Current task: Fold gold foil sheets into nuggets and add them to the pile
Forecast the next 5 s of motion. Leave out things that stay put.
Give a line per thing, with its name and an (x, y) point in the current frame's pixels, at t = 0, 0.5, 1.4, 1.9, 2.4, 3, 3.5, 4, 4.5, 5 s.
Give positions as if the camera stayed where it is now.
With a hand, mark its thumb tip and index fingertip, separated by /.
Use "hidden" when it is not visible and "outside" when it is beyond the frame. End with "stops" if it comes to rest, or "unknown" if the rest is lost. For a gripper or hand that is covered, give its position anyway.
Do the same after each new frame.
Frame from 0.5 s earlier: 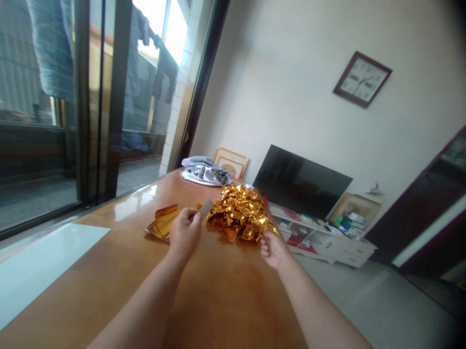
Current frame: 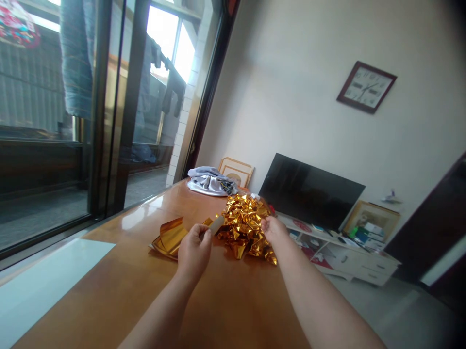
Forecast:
gold foil sheet with white back: (216, 226) (225, 232) (252, 281) (259, 286) (259, 279) (268, 290) (259, 294) (256, 285) (254, 284) (253, 281)
left hand: (211, 232)/(210, 234) (220, 237)/(219, 240) (244, 258)/(238, 260) (244, 267)/(241, 262) (244, 263)/(240, 259) (259, 297)/(259, 302) (245, 305)/(259, 321) (239, 303)/(251, 314) (236, 306)/(239, 308) (241, 297)/(236, 303)
right hand: (267, 212)/(265, 213) (264, 214)/(266, 216) (268, 290)/(262, 288) (276, 287)/(271, 289) (276, 289)/(274, 291) (283, 276)/(279, 273) (279, 283)/(273, 270) (268, 308)/(264, 305) (266, 320)/(265, 318) (266, 307)/(268, 316)

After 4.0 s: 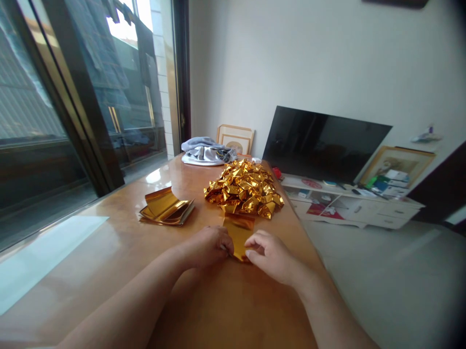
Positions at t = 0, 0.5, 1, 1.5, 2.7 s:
left hand: (222, 252)/(234, 259) (221, 254)/(224, 256) (226, 248)/(222, 252) (227, 247)/(219, 251) (221, 258)/(226, 259)
right hand: (249, 253)/(246, 252) (249, 263)/(248, 261) (250, 253)/(253, 259) (250, 252)/(253, 258) (253, 231)/(252, 231)

